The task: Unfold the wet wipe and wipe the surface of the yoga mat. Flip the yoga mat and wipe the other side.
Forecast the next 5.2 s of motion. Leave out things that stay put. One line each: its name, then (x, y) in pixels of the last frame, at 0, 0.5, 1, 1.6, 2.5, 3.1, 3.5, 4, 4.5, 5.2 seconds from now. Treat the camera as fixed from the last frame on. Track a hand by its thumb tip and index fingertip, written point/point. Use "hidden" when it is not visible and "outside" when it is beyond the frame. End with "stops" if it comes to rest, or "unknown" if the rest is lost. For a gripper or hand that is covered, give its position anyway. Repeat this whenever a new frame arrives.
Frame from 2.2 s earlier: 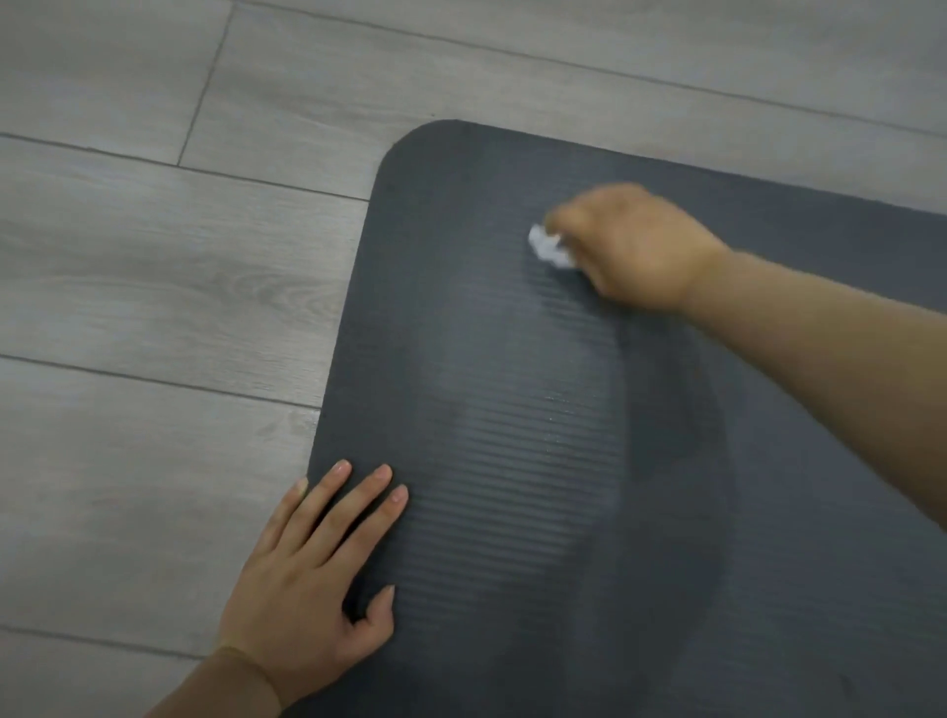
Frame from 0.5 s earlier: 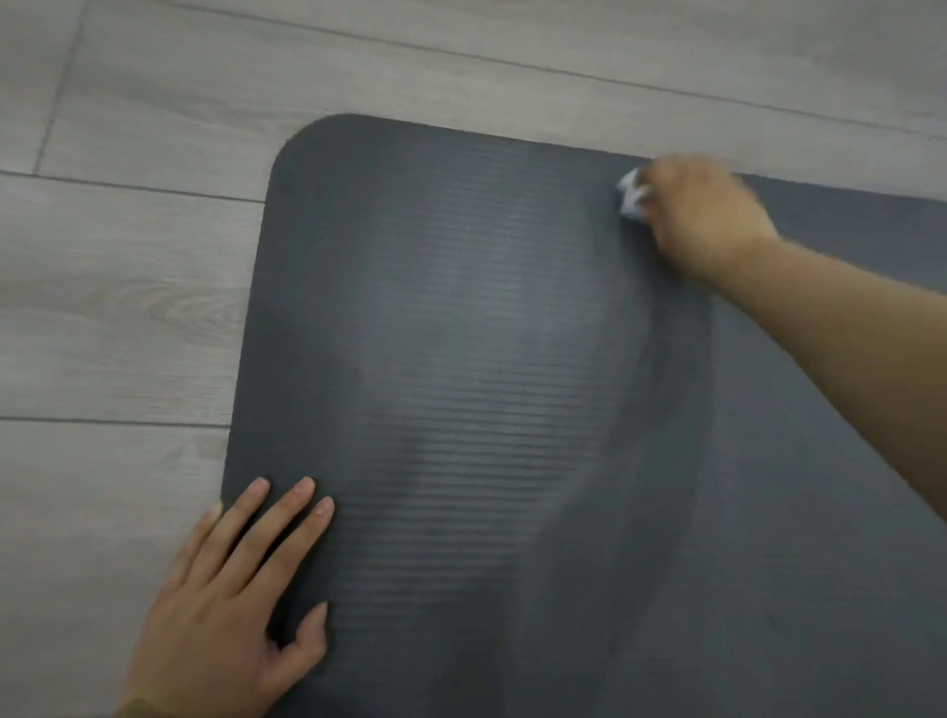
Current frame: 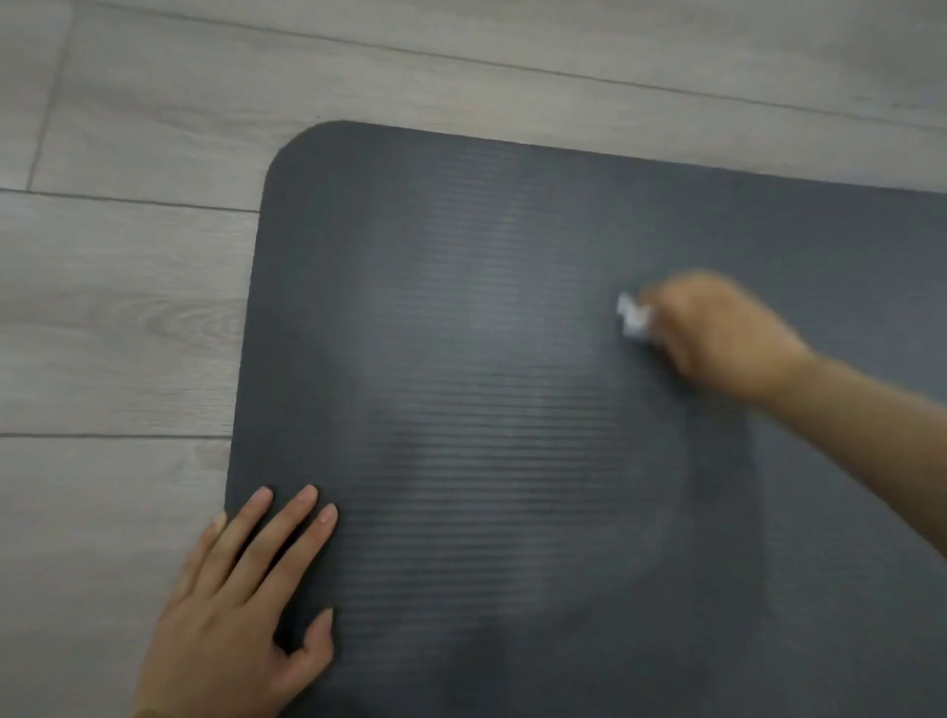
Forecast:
dark gray yoga mat: (666, 444) (666, 444) (666, 444) (827, 690) (841, 682) outside outside outside outside hidden
white wet wipe: (635, 315) (681, 386) outside outside outside outside outside hidden hidden hidden
left hand: (322, 603)/(327, 504) (323, 600)/(323, 505) (322, 599)/(322, 503) outside/(209, 664) outside/(255, 708) outside outside outside outside unknown
right hand: (633, 308)/(645, 318) (693, 384)/(689, 380) outside outside outside outside outside outside outside unknown

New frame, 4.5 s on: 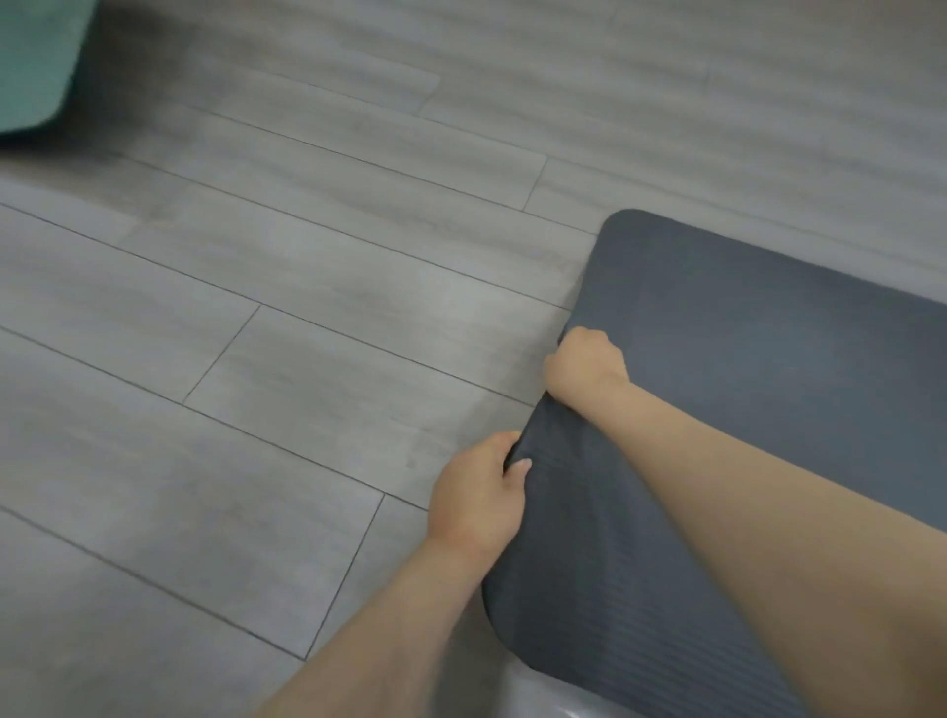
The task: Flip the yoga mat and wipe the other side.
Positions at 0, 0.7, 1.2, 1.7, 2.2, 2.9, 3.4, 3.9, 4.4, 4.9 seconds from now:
dark gray yoga mat: (769, 400) (628, 319) (765, 502) (869, 554) outside (824, 478) (801, 480) (858, 501) (924, 526) (918, 540)
white wet wipe: hidden (388, 260) (824, 378) outside (856, 634) (656, 484) (853, 626) outside outside outside
left hand: (521, 455)/(529, 449) (351, 380)/(355, 361) (696, 440)/(681, 446) (594, 501)/(573, 483) (725, 563)/(724, 597) (558, 417)/(551, 429) (629, 447)/(611, 398) (800, 551)/(732, 445) (862, 652)/(844, 577) (657, 508)/(652, 532)
right hand: (570, 359)/(577, 352) (368, 258)/(379, 253) (788, 370)/(779, 376) outside (828, 604)/(822, 591) (647, 472)/(633, 448) (846, 638)/(873, 642) outside outside outside

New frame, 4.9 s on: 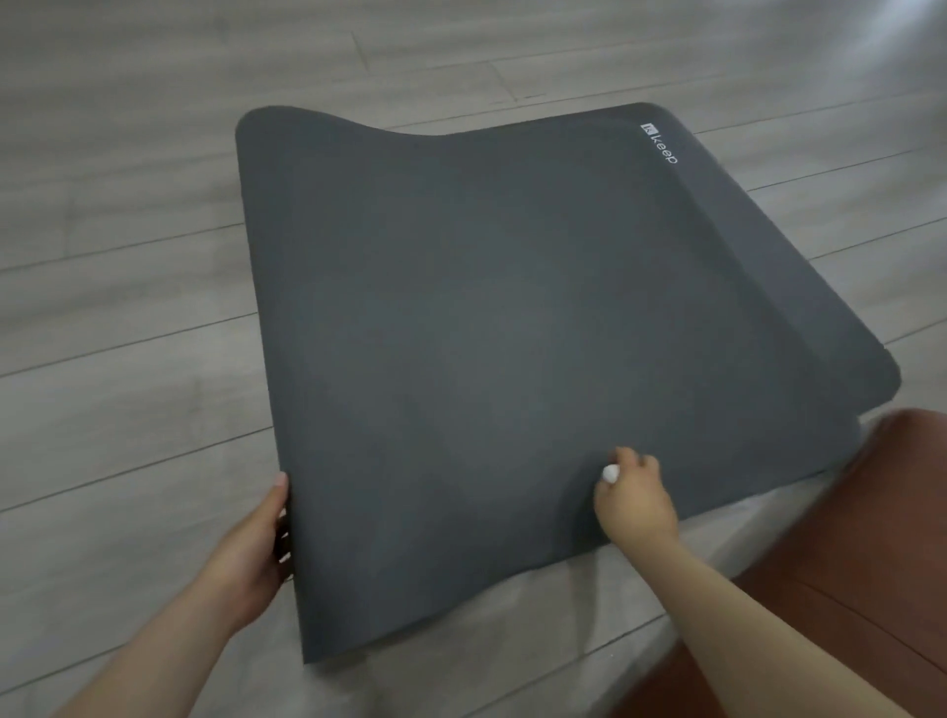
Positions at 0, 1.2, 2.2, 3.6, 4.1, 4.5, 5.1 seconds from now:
dark gray yoga mat: (518, 340) (401, 306) (422, 288) (461, 231) stops
white wet wipe: (611, 474) (541, 435) (553, 442) (390, 398) (142, 174) (154, 170) (203, 225)
left hand: (296, 475)/(322, 492) (238, 453)/(214, 408) (284, 458)/(263, 427) (226, 492)/(214, 434) outside/(11, 246) outside (200, 344)/(190, 371)
right hand: (611, 481)/(620, 460) (531, 411)/(535, 410) (536, 439)/(536, 449) (398, 369)/(389, 373) (142, 140)/(156, 156) (160, 152)/(162, 159) (198, 215)/(202, 213)

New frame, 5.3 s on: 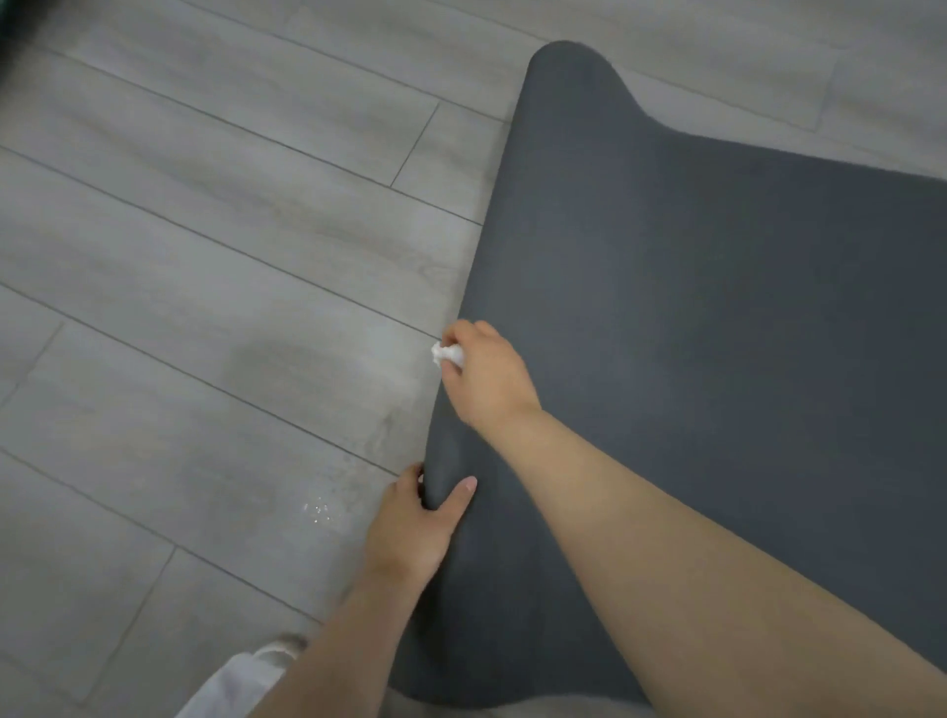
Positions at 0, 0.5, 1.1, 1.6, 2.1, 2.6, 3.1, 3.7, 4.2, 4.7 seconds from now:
dark gray yoga mat: (695, 392) (708, 384) (789, 508) (690, 555) (647, 514) (666, 516) (671, 528) (643, 533) (630, 543) (618, 503)
white wet wipe: (448, 355) (647, 349) outside outside (355, 714) outside outside outside (538, 677) (583, 630)
left hand: (476, 477)/(444, 469) (510, 485)/(463, 483) outside outside outside outside outside outside outside outside/(339, 715)
right hand: (454, 358)/(452, 349) (644, 350)/(644, 342) outside/(630, 710) outside (363, 717)/(357, 698) outside/(429, 695) outside outside (555, 680)/(563, 652) (593, 628)/(604, 616)

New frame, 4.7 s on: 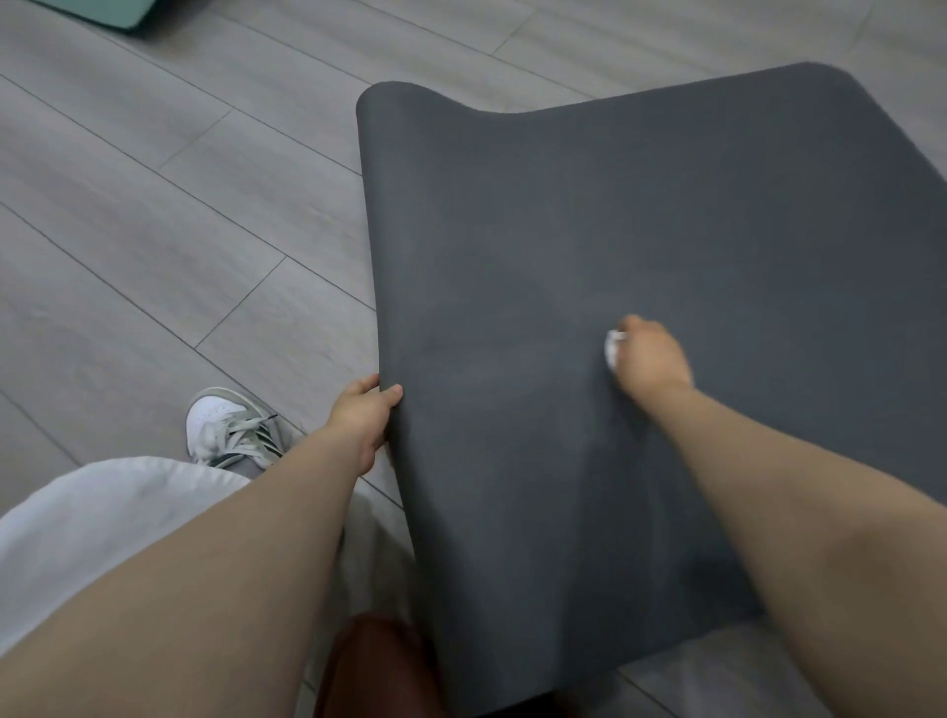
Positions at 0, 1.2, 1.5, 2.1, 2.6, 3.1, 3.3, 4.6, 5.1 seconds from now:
dark gray yoga mat: (651, 311) (667, 330) (681, 335) (676, 335) (682, 334) (683, 305) (654, 299) (675, 364) (658, 374)
white wet wipe: (614, 348) (432, 446) (593, 441) (410, 492) (531, 459) (714, 411) (568, 418) (605, 533) (494, 611)
left hand: (398, 390)/(395, 381) (412, 405)/(409, 401) (413, 405)/(403, 400) (413, 408)/(403, 403) (412, 412)/(404, 408) (410, 419)/(409, 413) (414, 421)/(412, 413) (404, 454)/(385, 440) (426, 540)/(388, 507)
right hand: (624, 335)/(634, 339) (432, 451)/(430, 448) (598, 431)/(602, 433) (421, 490)/(418, 480) (535, 461)/(536, 459) (725, 409)/(733, 408) (572, 417)/(571, 412) (613, 523)/(616, 516) (486, 613)/(484, 608)

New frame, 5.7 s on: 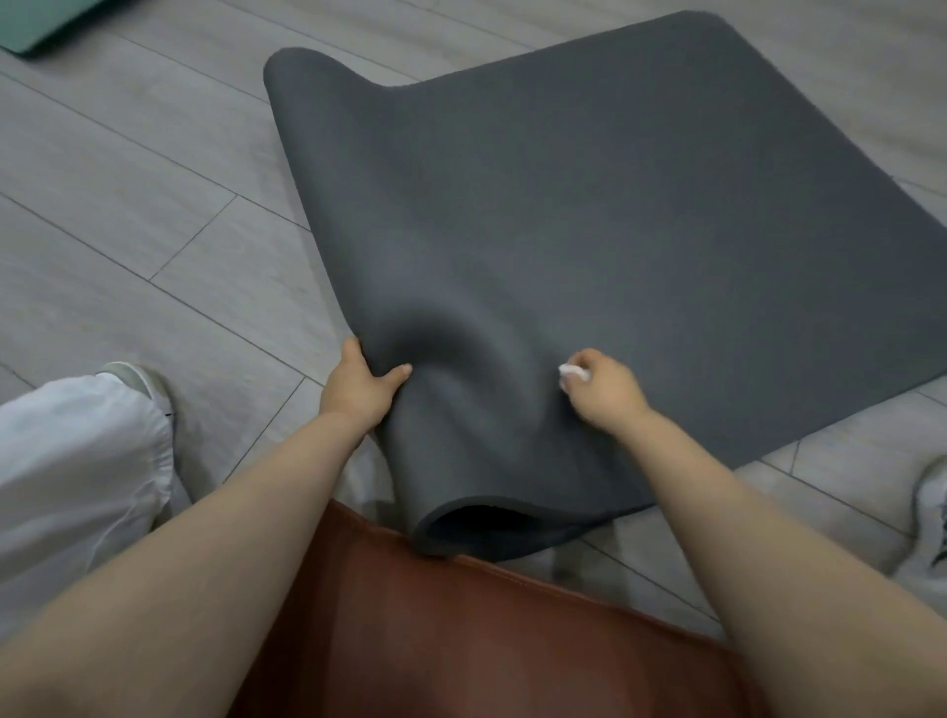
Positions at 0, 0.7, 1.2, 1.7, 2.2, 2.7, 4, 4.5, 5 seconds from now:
dark gray yoga mat: (592, 252) (585, 252) (584, 260) (585, 266) (656, 260) (645, 278) (653, 274) (656, 275) (645, 270)
white wet wipe: (573, 375) (453, 463) (715, 398) (731, 411) (801, 404) (668, 363) (540, 450) (600, 447) (686, 438)
left hand: (406, 362)/(372, 346) (391, 360)/(350, 362) (386, 350)/(357, 346) (399, 363)/(331, 324) (446, 305)/(395, 256) (446, 342)/(398, 305) (447, 408)/(417, 399) (453, 456)/(429, 429) (453, 427)/(420, 422)
right hand: (573, 372)/(574, 375) (445, 467)/(442, 467) (735, 401)/(739, 404) (746, 417)/(749, 418) (827, 409)/(821, 414) (679, 368)/(681, 374) (552, 454)/(552, 462) (612, 460)/(612, 459) (691, 457)/(692, 456)

